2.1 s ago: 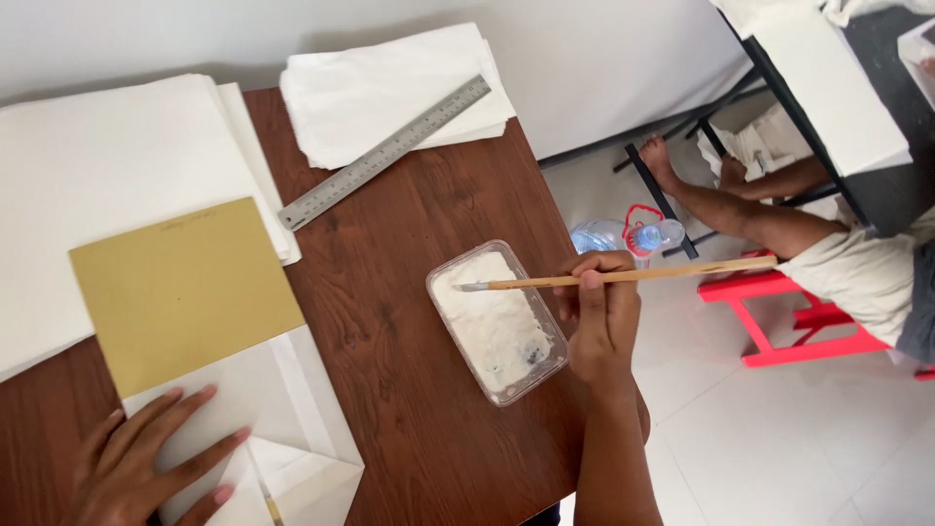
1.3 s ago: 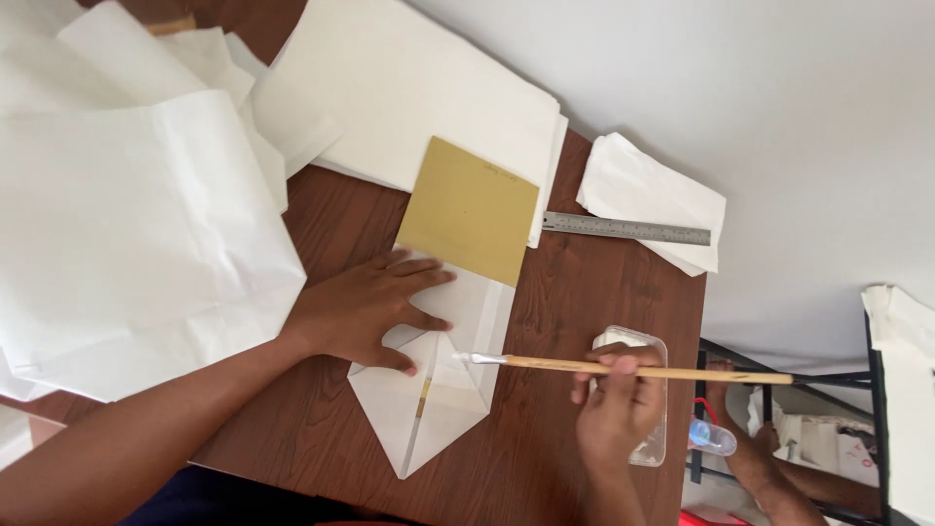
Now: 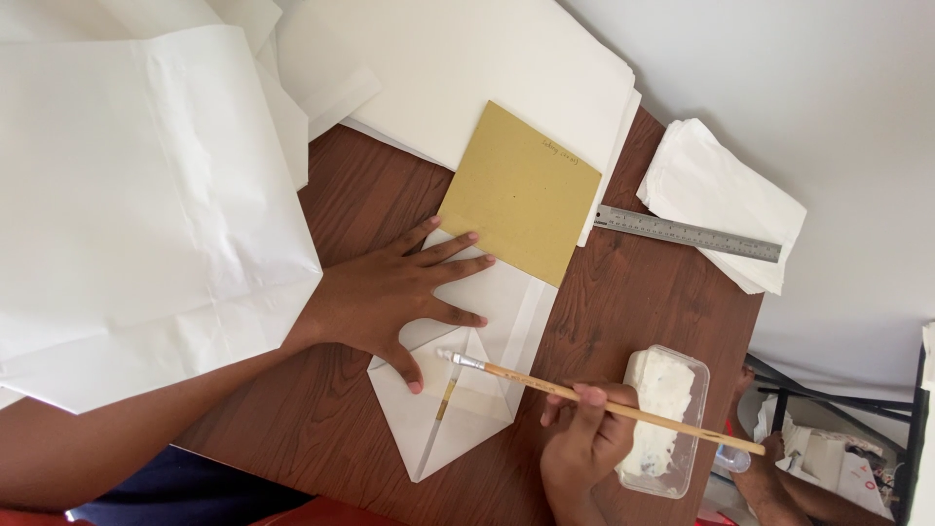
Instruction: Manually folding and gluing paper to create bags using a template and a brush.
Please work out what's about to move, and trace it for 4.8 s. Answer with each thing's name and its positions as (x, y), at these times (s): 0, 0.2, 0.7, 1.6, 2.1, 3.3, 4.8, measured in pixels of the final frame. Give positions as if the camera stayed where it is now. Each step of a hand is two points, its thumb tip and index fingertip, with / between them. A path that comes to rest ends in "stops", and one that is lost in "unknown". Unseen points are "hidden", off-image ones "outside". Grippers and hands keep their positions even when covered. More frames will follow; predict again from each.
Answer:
wooden glue brush: (602, 402) (621, 424) (621, 444) (650, 456) (629, 471) (647, 397) (643, 376)
right hand: (598, 390)/(578, 396) (600, 401)/(588, 402) (601, 424)/(591, 419) (647, 445)/(628, 434) (616, 457)/(597, 445) (637, 385)/(614, 383) (647, 366)/(615, 371)

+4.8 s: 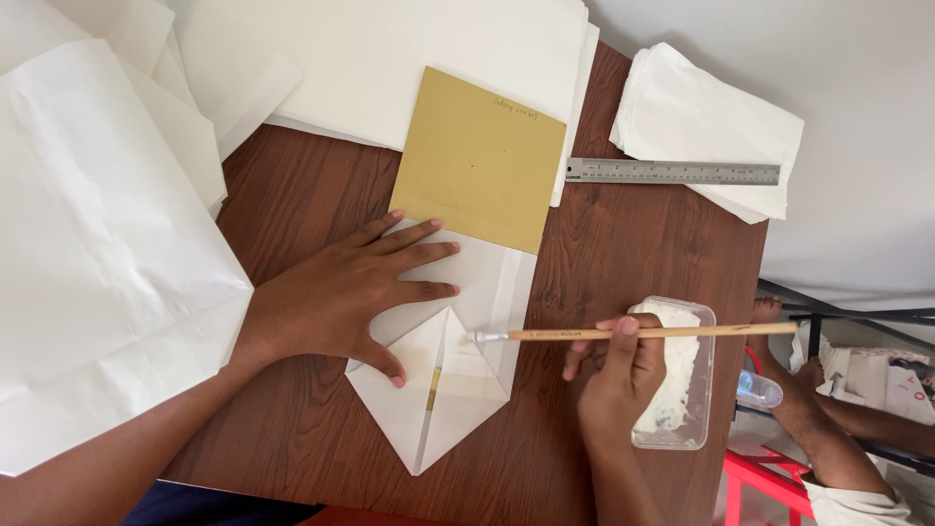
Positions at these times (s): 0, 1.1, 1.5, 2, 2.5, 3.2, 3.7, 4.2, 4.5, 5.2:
wooden glue brush: (631, 333) (590, 362) (607, 373) (632, 396) (620, 415) (611, 429) (588, 402) (613, 410) (631, 390) (715, 347)
left hand: (406, 387)/(452, 291) (403, 389)/(451, 292) (405, 388)/(454, 292) (404, 388)/(453, 287) (405, 390)/(453, 290) (404, 389)/(452, 290) (404, 389)/(451, 289) (404, 390)/(454, 289) (403, 388)/(454, 289) (410, 364)/(403, 340)
right hand: (633, 321)/(602, 332) (578, 354)/(562, 357) (580, 362)/(565, 365) (599, 380)/(588, 375) (581, 399)/(564, 391) (565, 408)/(557, 402) (544, 385)/(540, 377) (572, 383)/(561, 373) (587, 367)/(576, 364) (754, 338)/(759, 365)

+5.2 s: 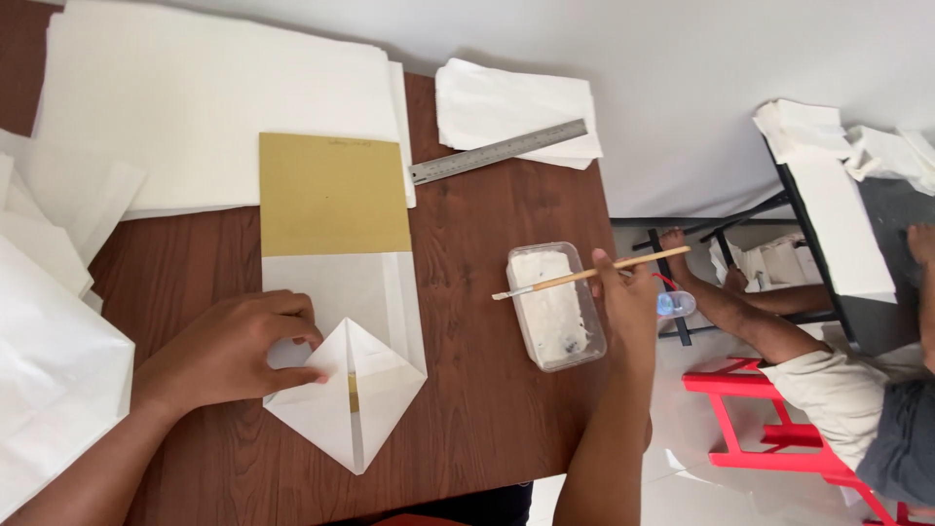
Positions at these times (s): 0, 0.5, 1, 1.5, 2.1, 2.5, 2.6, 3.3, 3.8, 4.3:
left hand: (320, 376)/(309, 359) (305, 364)/(301, 371) (304, 362)/(299, 365) (301, 363)/(300, 366) (299, 374)/(298, 375) (307, 366)/(295, 372) (307, 363)/(296, 372) (308, 366)/(290, 370) (293, 363)/(302, 374) (291, 366)/(300, 375)
right hand: (597, 250)/(611, 269) (574, 257)/(584, 291) (684, 266)/(670, 296) (380, 361)/(383, 351) (376, 361)/(383, 357) (372, 357)/(381, 353) (370, 356)/(378, 351) (371, 354)/(374, 350) (385, 357)/(376, 356) (390, 364)/(379, 360)

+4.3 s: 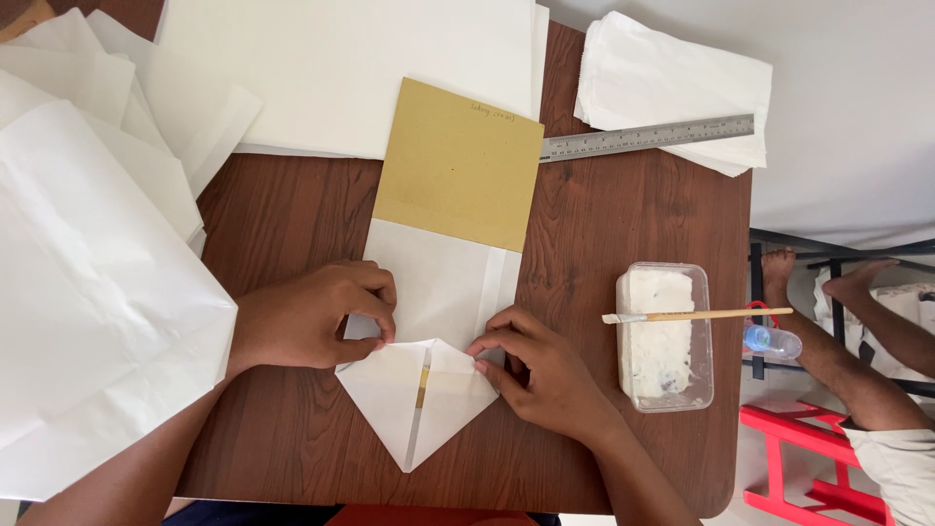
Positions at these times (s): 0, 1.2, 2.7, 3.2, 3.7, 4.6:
left hand: (378, 340)/(386, 352) (376, 339)/(382, 350) (373, 346)/(380, 352) (368, 346)/(381, 357) (406, 391)/(375, 353) (384, 349)/(376, 355)
right hand: (479, 364)/(469, 357) (462, 364)/(472, 340) (434, 381)/(429, 388) (444, 392)/(429, 399) (435, 361)/(449, 327) (458, 359)/(453, 344)

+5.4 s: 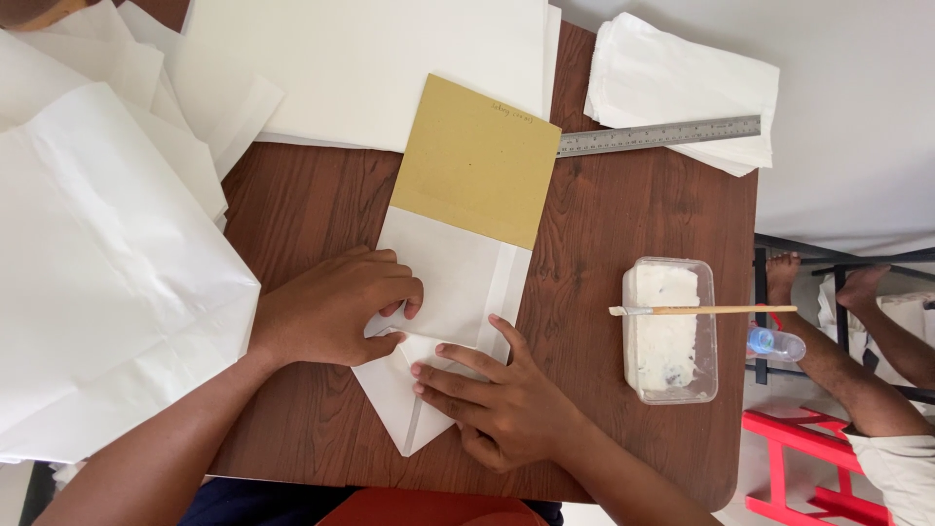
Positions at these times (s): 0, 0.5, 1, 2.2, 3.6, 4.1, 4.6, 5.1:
white folded paper bag: (441, 317) (445, 327) (432, 357) (333, 438) (448, 290) (450, 286) (451, 289) (445, 297)
yellow cardboard template: (476, 162) (481, 164) (474, 189) (442, 506) (438, 415) stops
left hand: (400, 337)/(397, 324) (400, 309)/(414, 305) (394, 405)/(357, 353) unknown
right hand: (460, 415)/(417, 388) (506, 330)/(493, 297) (502, 355)/(481, 333) (552, 474)/(530, 445) (782, 321)/(742, 339) (807, 320)/(778, 355) (548, 274)/(542, 263) (475, 291)/(484, 245)

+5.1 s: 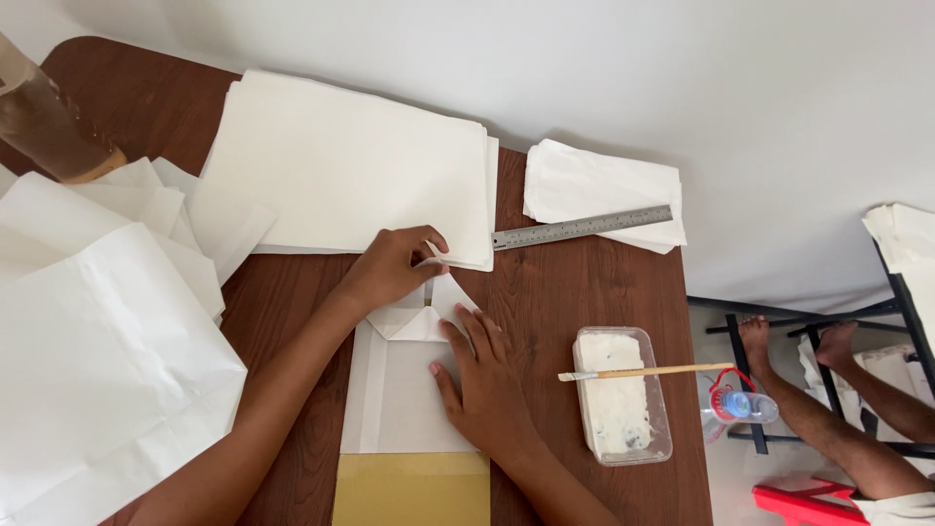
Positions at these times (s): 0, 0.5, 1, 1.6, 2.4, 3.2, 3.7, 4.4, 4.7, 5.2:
wooden glue brush: (647, 371) (647, 371) (647, 371) (647, 371) (647, 371) (647, 371) (647, 371) (646, 368) (663, 357) (797, 432)
white folded paper bag: (412, 373) (420, 378) (431, 372) (452, 395) (462, 444) (418, 384) (418, 379) (416, 380) (425, 375) (449, 368)
yellow cardboard template: (412, 491) (412, 491) (419, 512) (453, 447) (469, 221) (417, 239) (417, 234) (424, 237) stops
left hand: (445, 268)/(444, 260) (461, 277)/(478, 270) outside/(393, 525) outside/(390, 514) (506, 403)/(503, 353) (419, 384)/(429, 316) (421, 423)/(428, 312) (427, 408)/(438, 320) (423, 407)/(456, 365) (445, 417)/(481, 388)
right hand: (436, 365)/(444, 324) (445, 368)/(446, 324) (480, 353)/(471, 322) (636, 418)/(553, 370) (534, 363)/(510, 354) outside/(386, 448) outside/(419, 522) (675, 348)/(663, 377) (700, 338)/(686, 355) (829, 436)/(781, 419)

